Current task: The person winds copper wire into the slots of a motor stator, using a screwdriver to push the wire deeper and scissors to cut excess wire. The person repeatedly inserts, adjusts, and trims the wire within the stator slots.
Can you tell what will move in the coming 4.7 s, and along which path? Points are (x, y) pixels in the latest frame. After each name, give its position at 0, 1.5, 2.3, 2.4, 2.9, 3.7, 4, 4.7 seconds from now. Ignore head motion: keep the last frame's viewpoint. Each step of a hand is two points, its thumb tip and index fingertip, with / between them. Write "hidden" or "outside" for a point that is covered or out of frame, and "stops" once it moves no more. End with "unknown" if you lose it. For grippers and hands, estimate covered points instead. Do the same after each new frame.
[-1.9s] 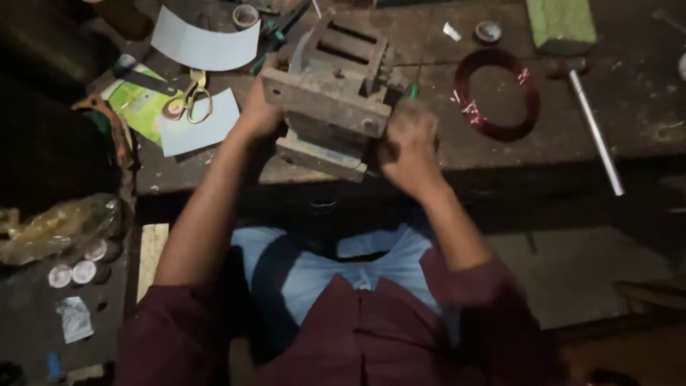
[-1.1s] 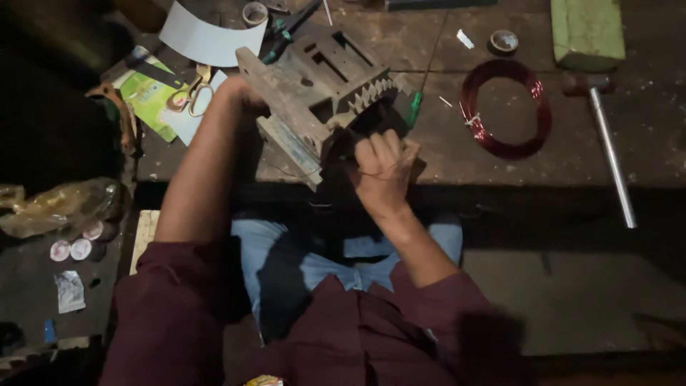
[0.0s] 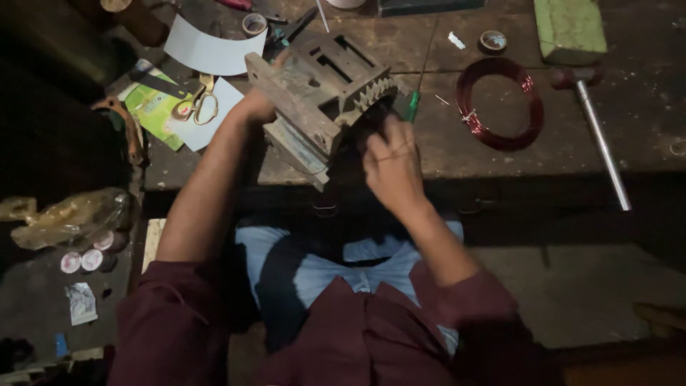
grey finned motor stator housing: (322, 104) (334, 107) (336, 131) (335, 131) (347, 120) stops
left hand: (307, 96)/(300, 39) (309, 110)/(318, 84) (308, 121)/(305, 95) (302, 116)/(284, 83) (316, 120)/(313, 116) (322, 112)/(321, 86) (326, 73)/(317, 50) (329, 114)/(331, 91)
right hand: (368, 158)/(366, 142) (372, 142)/(381, 131) (376, 162)/(379, 167) (382, 165)/(379, 162) (400, 145)/(401, 141) (382, 150)/(383, 150) (381, 143)/(388, 136) (386, 146)/(388, 140)

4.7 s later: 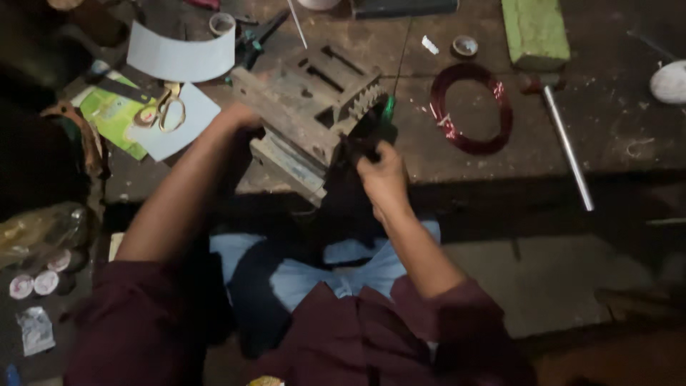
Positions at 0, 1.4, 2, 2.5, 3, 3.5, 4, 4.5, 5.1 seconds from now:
grey finned motor stator housing: (311, 118) (326, 118) (293, 111) (292, 121) (295, 121) (299, 127) (308, 122) (308, 118) (311, 113)
red-tipped mallet with steel handle: (564, 137) (564, 137) (564, 137) (564, 137) (564, 137) (564, 137) (564, 137) (559, 150) (426, 205)
left hand: (293, 114)/(295, 89) (325, 54)/(280, 90) (226, 76)/(251, 82) (332, 193)/(338, 157) (332, 169)/(338, 149) (354, 173)/(336, 143) (354, 210)/(333, 173) (309, 171)/(265, 124) (315, 170)/(242, 113)
right hand: (353, 149)/(355, 142) (378, 109)/(385, 80) (316, 122)/(291, 114) (360, 202)/(361, 189) (350, 145)/(355, 144) (350, 145)/(350, 141) (374, 193)/(373, 168) (631, 181)/(634, 163) (417, 247)/(426, 218)

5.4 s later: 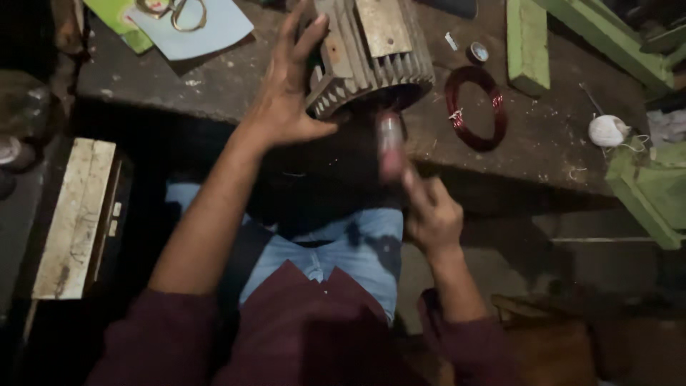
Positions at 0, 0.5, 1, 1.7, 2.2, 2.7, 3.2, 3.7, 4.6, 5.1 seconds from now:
grey finned motor stator housing: (368, 58) (368, 59) (367, 58) (368, 51) (370, 56) (396, 65) (378, 55) (390, 51) (386, 52) (390, 48)
red-tipped mallet with steel handle: (403, 169) (419, 171) (413, 156) (430, 181) (553, 169) (539, 145) stops
left hand: (348, 129)/(315, 28) (343, 126)/(316, 26) (345, 123)/(313, 33) (337, 112)/(326, 12) (375, 118)/(352, 29) (403, 104)/(372, 33) outside (365, 59)/(362, 16) (349, 110)/(355, 98) (374, 91)/(347, 22)
right hand: (415, 190)/(410, 164) (425, 185)/(414, 160) (405, 183)/(402, 159) (443, 206)/(447, 184) (549, 177)/(564, 159) (566, 185)/(575, 163) (426, 55)/(444, 15) (482, 38)/(478, 28) (361, 115)/(367, 98) (391, 142)/(393, 119)

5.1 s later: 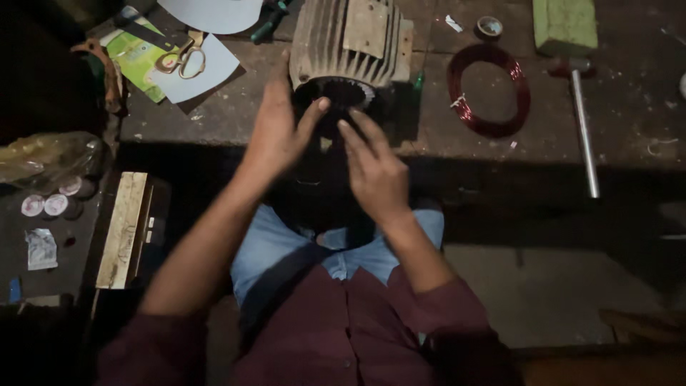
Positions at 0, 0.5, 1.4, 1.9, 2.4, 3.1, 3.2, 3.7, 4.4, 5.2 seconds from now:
grey finned motor stator housing: (349, 56) (351, 62) (345, 46) (325, 51) (303, 57) (322, 60) (323, 62) (316, 50) (326, 66) (326, 66)
left hand: (324, 102)/(281, 47) (309, 99)/(285, 58) (300, 70)/(281, 22) (272, 55)/(272, 28) (313, 140)/(317, 117) (343, 131)/(345, 115) (344, 134)/(346, 116) (308, 102)/(261, 11) (402, 178)/(407, 157) (402, 159)/(408, 124)
right hand: (353, 146)/(347, 125) (339, 145)/(330, 117) (413, 12)/outside (335, 139)/(362, 98) (353, 98)/(384, 72) (358, 95)/(383, 66) (361, 90)/(383, 64) (345, 168)/(361, 131) (611, 146)/(601, 146) (608, 217)/(629, 212)

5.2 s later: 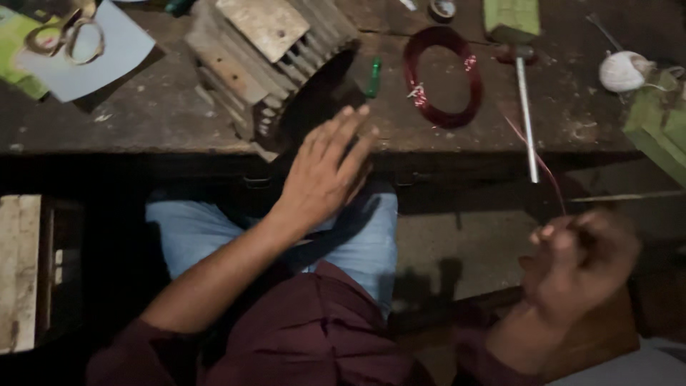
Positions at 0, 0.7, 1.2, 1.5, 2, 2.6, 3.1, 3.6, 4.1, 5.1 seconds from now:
red copper wire coil: (443, 76) (443, 76) (442, 76) (490, 78) (386, 223) (386, 227) (417, 218) (367, 240) (342, 215) (360, 226)
left hand: (365, 165)/(370, 130) (361, 203)/(383, 175) (369, 205)/(393, 179) (374, 207)/(402, 184) (331, 176)/(361, 206) (398, 211)/(385, 218) (391, 200)/(366, 185) (331, 224)/(357, 235) (315, 215)/(326, 225) (356, 238)/(380, 188)
right hand: (560, 223)/(578, 218) (540, 7)/outside (428, 110)/(436, 94) (509, 93)/(493, 90) (461, 218)/(432, 215) (397, 228)/(398, 208) (460, 252)/(454, 236) (408, 255)/(396, 249) (312, 216)/(310, 178) (350, 250)/(378, 210)

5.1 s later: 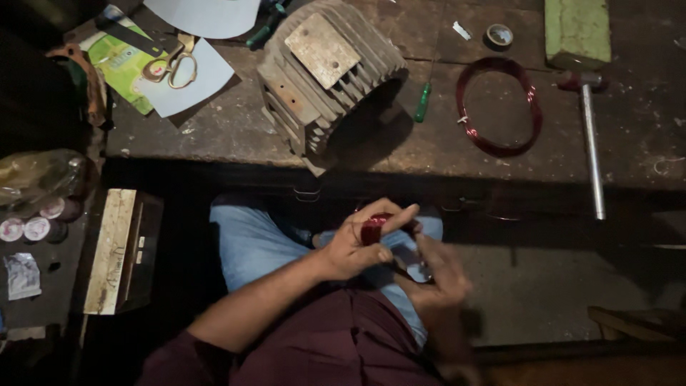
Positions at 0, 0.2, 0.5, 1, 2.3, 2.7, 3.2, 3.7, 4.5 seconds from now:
grey finned motor stator housing: (330, 80) (330, 80) (330, 80) (330, 80) (330, 80) (330, 80) (326, 88) stops
red copper wire coil: (399, 247) (400, 241) (387, 233) (378, 202) (409, 151) (406, 162) (410, 160) (413, 167) hidden
left hand: (392, 257)/(421, 211) (377, 226)/(393, 226) (370, 221)/(380, 238) (368, 197)/(373, 194) (328, 192)/(327, 181) (269, 33)/(268, 35) (306, 77)/(330, 39) (290, 94)/(321, 63) (296, 94)/(331, 48)
right hand: (388, 270)/(418, 233) (381, 266)/(414, 222) (359, 270)/(392, 188) (359, 226)/(368, 205) (366, 150)/(383, 150) (360, 154)/(371, 146) (352, 143)/(368, 136) (349, 158)/(358, 148) (348, 153)/(364, 142)

